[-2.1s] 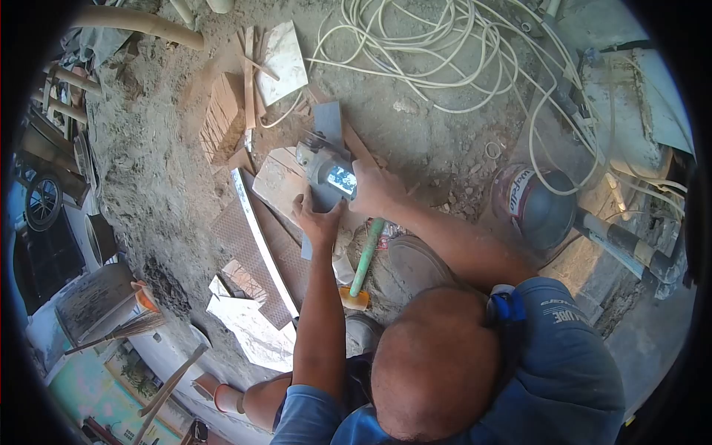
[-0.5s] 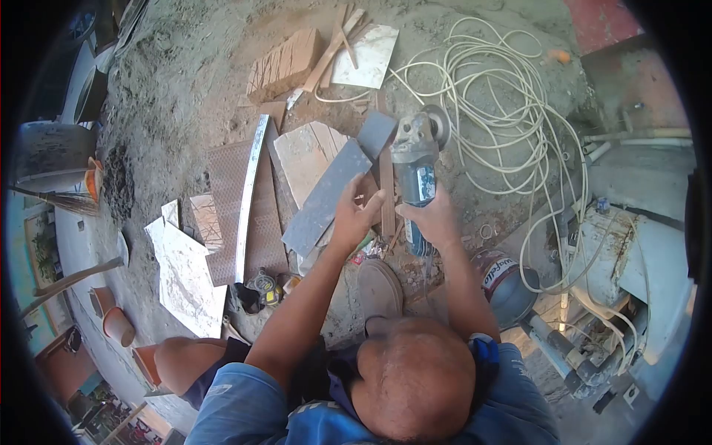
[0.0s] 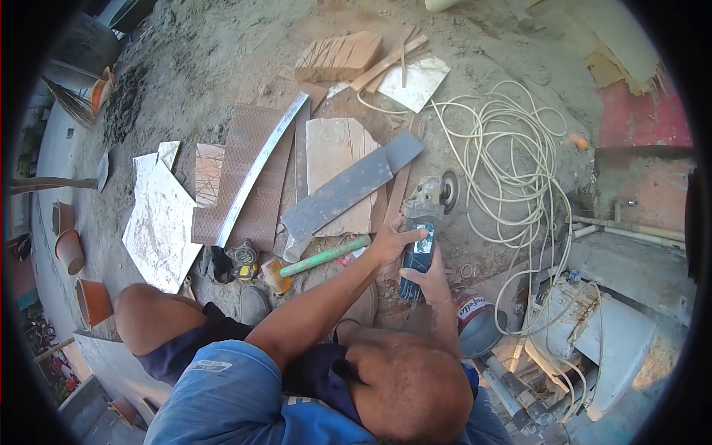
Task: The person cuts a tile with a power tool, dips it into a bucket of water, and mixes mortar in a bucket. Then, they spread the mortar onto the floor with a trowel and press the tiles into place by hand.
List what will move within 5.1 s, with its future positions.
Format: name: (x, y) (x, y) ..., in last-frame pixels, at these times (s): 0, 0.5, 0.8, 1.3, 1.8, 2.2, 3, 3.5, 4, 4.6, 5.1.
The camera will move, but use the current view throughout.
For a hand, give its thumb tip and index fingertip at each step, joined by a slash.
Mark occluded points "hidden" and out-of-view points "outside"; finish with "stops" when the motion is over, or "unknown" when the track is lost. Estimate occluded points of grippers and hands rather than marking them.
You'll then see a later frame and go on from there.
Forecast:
blue angle grinder: (421, 236) (418, 192) (418, 186) (419, 190) (412, 197) (412, 197) (412, 197) (412, 197) (412, 197) hidden hidden
long gray tile strip: (337, 195) (343, 189) (301, 174) (302, 168) (228, 65) outside outside outside outside (511, 443) (516, 392)
left hand: (424, 232)/(424, 224) (346, 217)/(329, 178) (317, 203)/(284, 183) (305, 157)/(315, 158) (136, 79)/(240, 14) unknown
right hand: (403, 267)/(421, 239) (405, 224)/(438, 201) (401, 219)/(435, 199) (403, 226)/(437, 209) (244, 268)/(273, 146) unknown

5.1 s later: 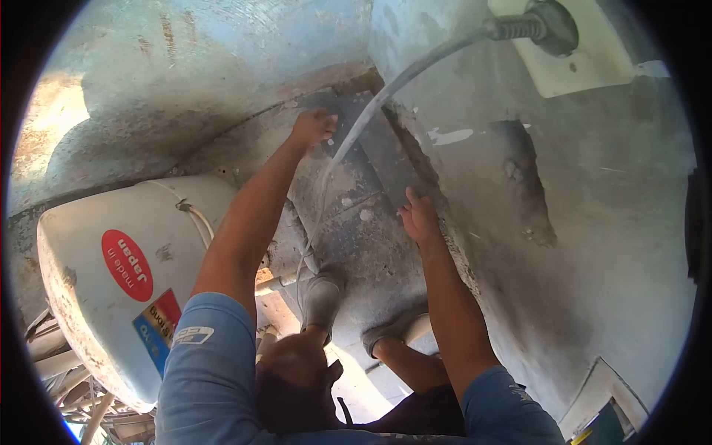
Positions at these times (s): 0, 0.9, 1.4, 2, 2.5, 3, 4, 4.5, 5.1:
long gray tile strip: (386, 156) (382, 136) (382, 137) (382, 137) (382, 134) stops
left hand: (336, 117)/(329, 113) (365, 138)/(351, 102) (369, 137)/(351, 102) (368, 137)/(349, 103) (369, 136)/(350, 103) (368, 137)/(350, 101) (369, 142)/(344, 98) (368, 142)/(344, 98) unknown
right hand: (409, 188)/(407, 180) (392, 167)/(399, 166) (399, 172)/(402, 169) stops

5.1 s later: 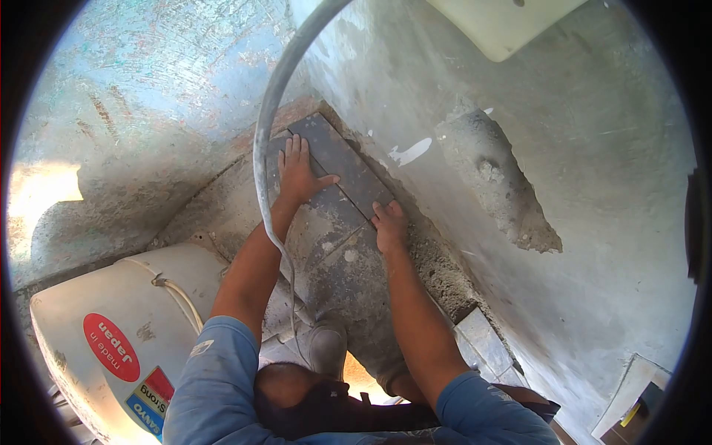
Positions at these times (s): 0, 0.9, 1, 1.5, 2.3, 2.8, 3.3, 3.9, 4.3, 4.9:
long gray tile strip: (343, 166) (342, 167) (342, 166) (344, 166) (343, 165) (345, 164) (346, 165) (346, 167) (343, 196) hidden
right hand: (375, 203)/(380, 199) (374, 204)/(378, 199) (374, 204)/(378, 198) (376, 204)/(380, 200) (376, 203)/(378, 200) (377, 204)/(380, 197) (376, 204)/(379, 197) (374, 201)/(379, 198) (390, 259)/(398, 251) unknown

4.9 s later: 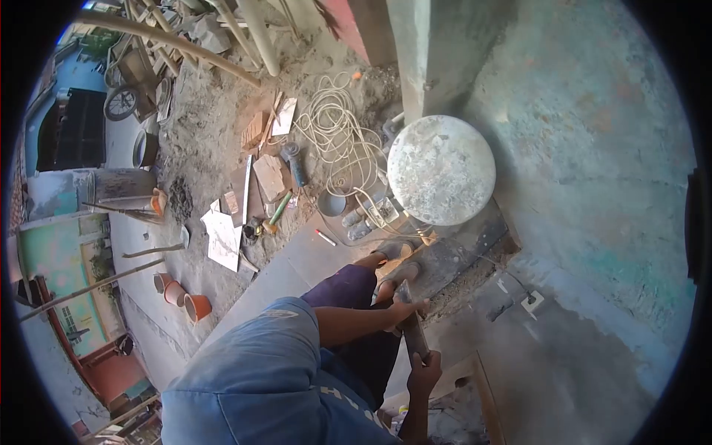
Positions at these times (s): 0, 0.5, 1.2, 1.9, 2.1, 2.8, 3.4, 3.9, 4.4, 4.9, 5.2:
long gray tile strip: (413, 326) (291, 325) (173, 306) (160, 295) (137, 318) (134, 246) (109, 236) (108, 235) (104, 214) (94, 193) (98, 187)
left hand: (427, 304)/(399, 301) (285, 315)/(297, 299) (169, 329)/(177, 327) (207, 385)/(217, 391) (180, 371)/(187, 375) (147, 337)/(152, 339) (111, 277)/(112, 276) (101, 261)/(103, 262) (110, 248)/(112, 251) (96, 202)/(98, 200) (94, 184)/(96, 182)
right hand: (416, 355)/(423, 356) (309, 376)/(320, 357) (175, 315)/(176, 297) (161, 301)/(163, 292) (137, 319)/(135, 312) (136, 254)/(138, 249) (108, 238)/(109, 235) (107, 236)/(109, 232) (103, 215)/(106, 213) (95, 194)/(96, 193) (97, 189)/(99, 189)

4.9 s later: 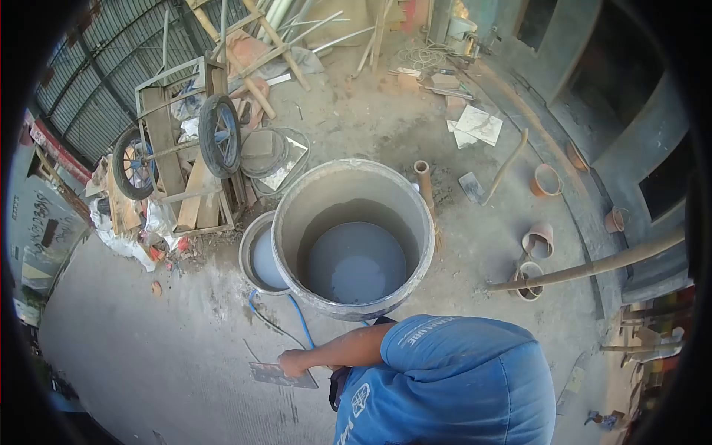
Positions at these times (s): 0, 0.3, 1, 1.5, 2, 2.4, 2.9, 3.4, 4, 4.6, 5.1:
long gray tile strip: (283, 375) (284, 335) (265, 318) (264, 262) (282, 279) hidden hidden hidden hidden hidden hidden
bunch of wet dark gray tile strips: hidden hidden hidden hidden hidden hidden hidden hidden (292, 257) (289, 241) (281, 246)
left hand: (303, 420)/(293, 422) (232, 399)/(230, 396) (250, 435)/(249, 434) (245, 358)/(241, 359) (278, 343)/(271, 342) stops
right hand: (291, 374)/(290, 368) (288, 342)/(292, 339) (267, 317)/(273, 319) (271, 266)/(272, 262) (291, 271)/(290, 269) (295, 263)/(296, 260) (299, 262)/(303, 263) (295, 260)/(301, 259) (288, 251)/(297, 249) (287, 242)/(293, 236) (278, 243)/(280, 234)

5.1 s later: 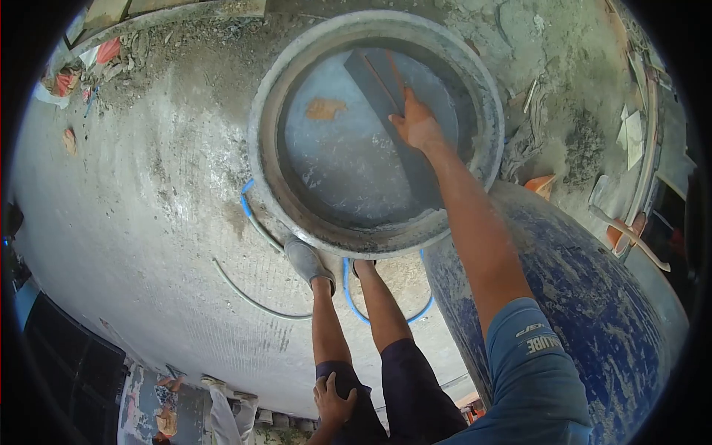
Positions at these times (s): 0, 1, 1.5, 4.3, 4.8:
bunch of wet dark gray tile strips: (400, 128) (407, 127) (499, 142) (565, 444) (621, 400)
left hand: (354, 392)/(332, 374) (357, 394)/(333, 378) outside outside/(574, 439) (608, 411)/(630, 389)
right hand: (396, 115)/(407, 92) (400, 114)/(397, 83) (479, 107)/(479, 32) (554, 403)/(554, 397) (543, 394)/(540, 390)

